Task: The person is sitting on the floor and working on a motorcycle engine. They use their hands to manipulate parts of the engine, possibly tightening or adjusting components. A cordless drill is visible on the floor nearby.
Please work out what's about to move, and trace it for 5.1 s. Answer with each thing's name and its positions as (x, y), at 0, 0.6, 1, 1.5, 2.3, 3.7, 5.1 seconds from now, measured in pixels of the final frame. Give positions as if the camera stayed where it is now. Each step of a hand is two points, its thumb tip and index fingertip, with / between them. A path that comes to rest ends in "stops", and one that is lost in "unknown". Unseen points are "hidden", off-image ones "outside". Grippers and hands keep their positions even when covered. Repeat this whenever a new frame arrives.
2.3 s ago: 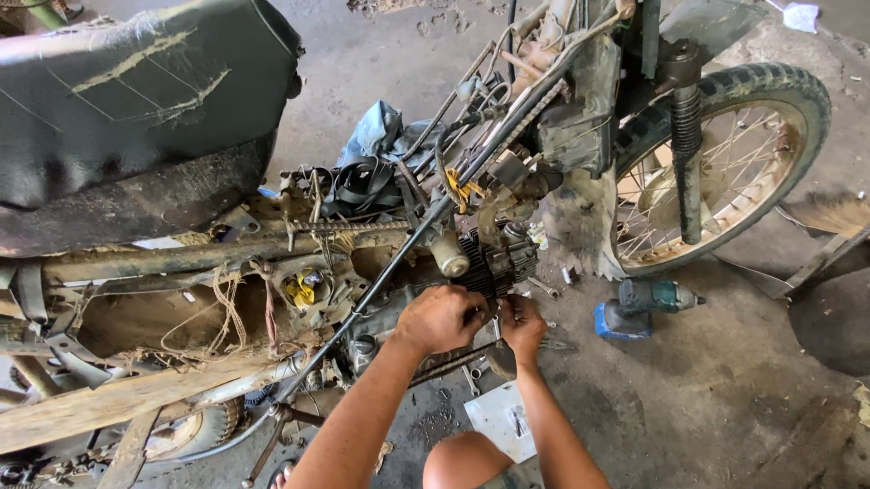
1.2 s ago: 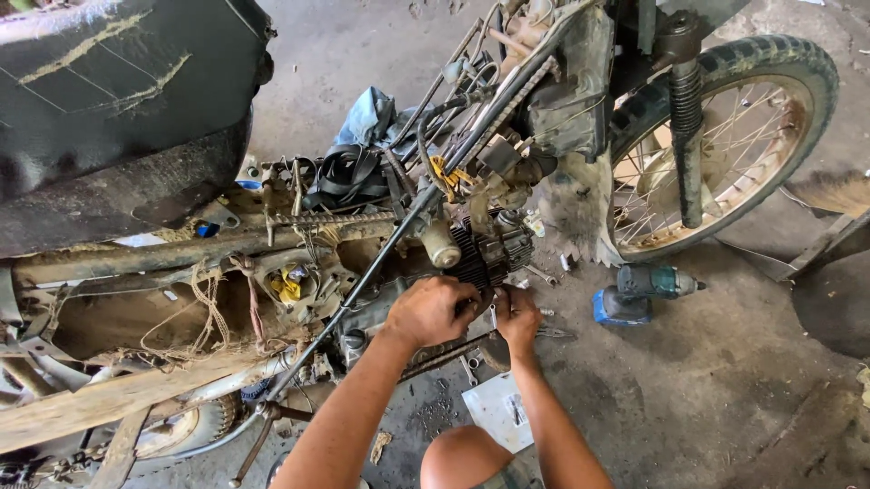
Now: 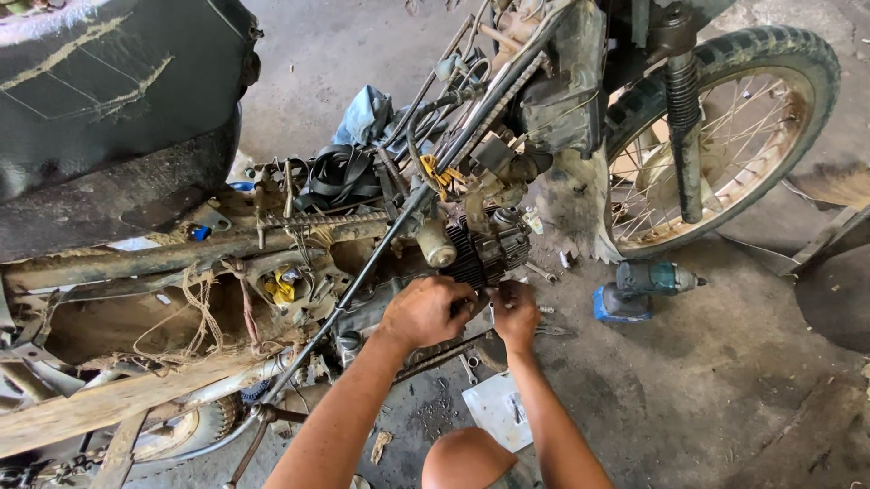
small silver wrench: (491, 310) (492, 308) (491, 308) (490, 307) (491, 311) (490, 310) (485, 339)
left hand: (467, 314)/(472, 304) (468, 314)/(473, 306) (468, 313)/(473, 305) (469, 312)/(473, 304) (467, 313)/(473, 304) (467, 313)/(473, 304) (483, 303)/(489, 293)
right hand: (498, 286)/(502, 284) (499, 286)/(501, 284) (498, 285)/(499, 284) (494, 285)/(498, 286) (495, 287)/(501, 285) (500, 286)/(502, 284) (494, 347)/(499, 345)

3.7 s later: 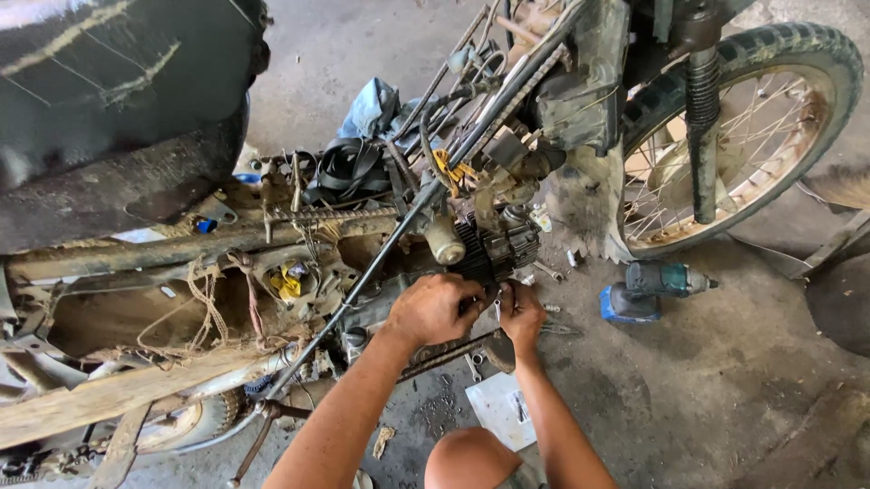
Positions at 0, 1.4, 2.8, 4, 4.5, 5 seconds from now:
small silver wrench: (498, 308) (491, 337) (507, 321) (500, 326) (494, 336) (503, 324)
left hand: (476, 311)/(482, 303) (493, 302)/(499, 292) (488, 302)/(494, 289) (486, 305)/(491, 297) stops
right hand: (508, 284)/(510, 282) (500, 345)/(505, 344) (501, 273)/(496, 274) (494, 285)/(491, 289) (503, 291)/(500, 296) (488, 290)/(487, 292)

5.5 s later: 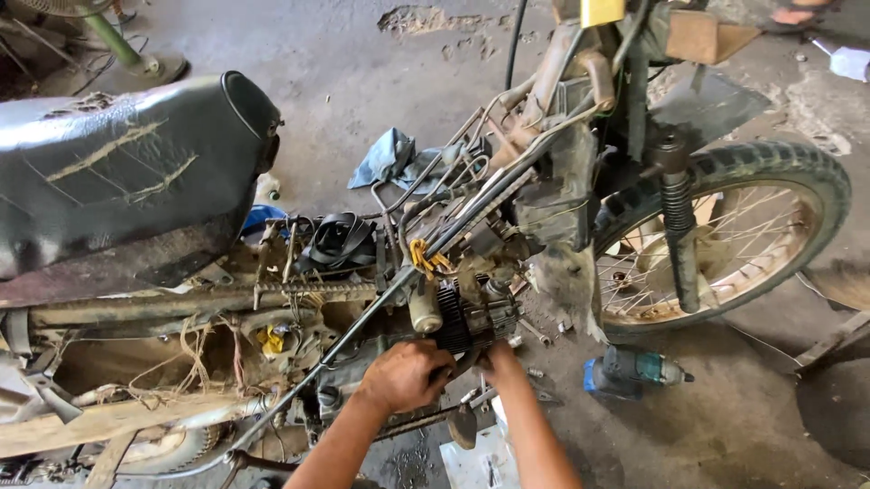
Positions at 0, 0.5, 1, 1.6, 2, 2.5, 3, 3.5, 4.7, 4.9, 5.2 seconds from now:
right hand: (485, 337)/(481, 340) (481, 340)/(477, 343) (488, 338)/(485, 342) (503, 347)/(492, 350) (504, 345)/(493, 349) (484, 339)/(481, 343) (498, 344)/(496, 345) (488, 343)/(486, 346) (499, 334)/(498, 337) (493, 337)/(495, 336) (509, 333)/(500, 337)

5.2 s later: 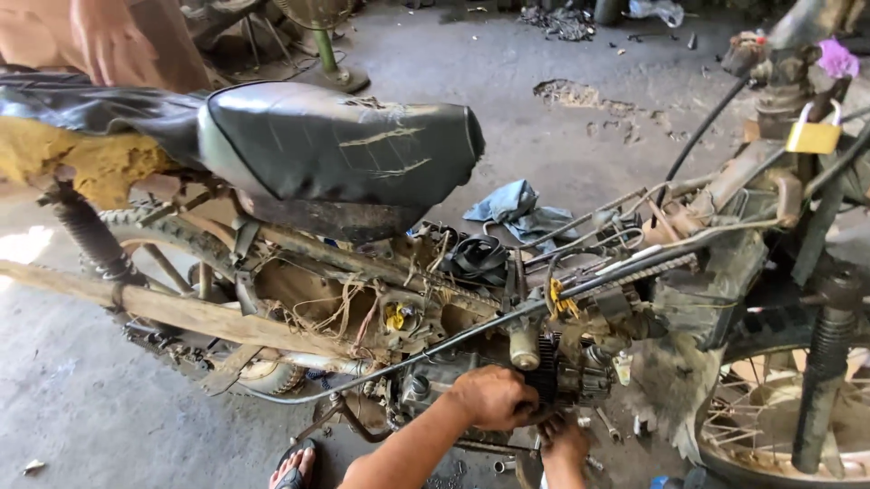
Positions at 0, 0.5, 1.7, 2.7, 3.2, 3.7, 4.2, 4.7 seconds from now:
small silver wrench: (537, 441) (541, 430) (540, 436) (538, 435) (539, 433) (537, 435) (537, 423) (535, 423)
right hand: (568, 409)/(557, 409) (563, 414)/(550, 408) (559, 388)/(554, 386) (570, 393)/(561, 392) (580, 416)/(563, 406) (577, 393)/(569, 390) (580, 401)/(568, 399) (587, 402)/(569, 396)

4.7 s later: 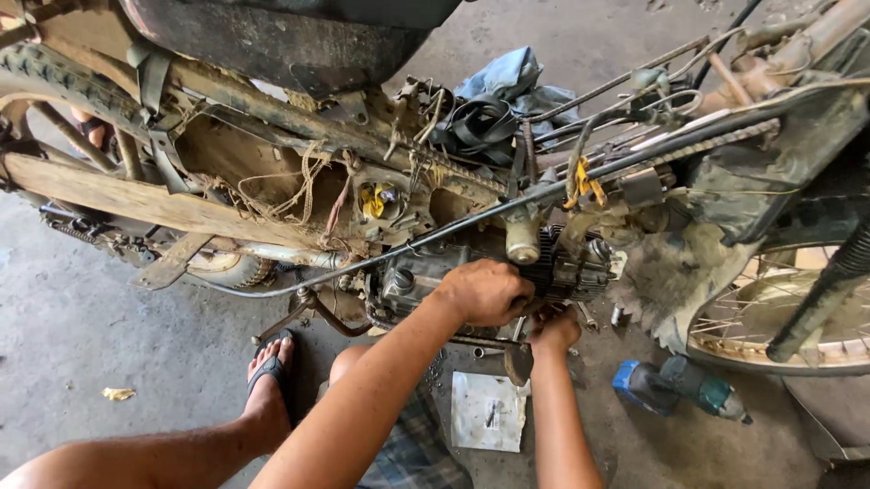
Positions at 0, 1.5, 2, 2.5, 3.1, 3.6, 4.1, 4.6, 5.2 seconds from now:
small silver wrench: (518, 327) (518, 329) (515, 330) (516, 333) (518, 336) (555, 327) (546, 325) (545, 333) (530, 330)
right hand: (572, 307)/(555, 302) (565, 299)/(552, 304) (572, 295)/(560, 289) (568, 281)/(554, 269) (545, 272)/(534, 271) (581, 322)/(569, 326) (567, 319)/(563, 320) (571, 328)/(557, 328) (578, 317)/(565, 320)

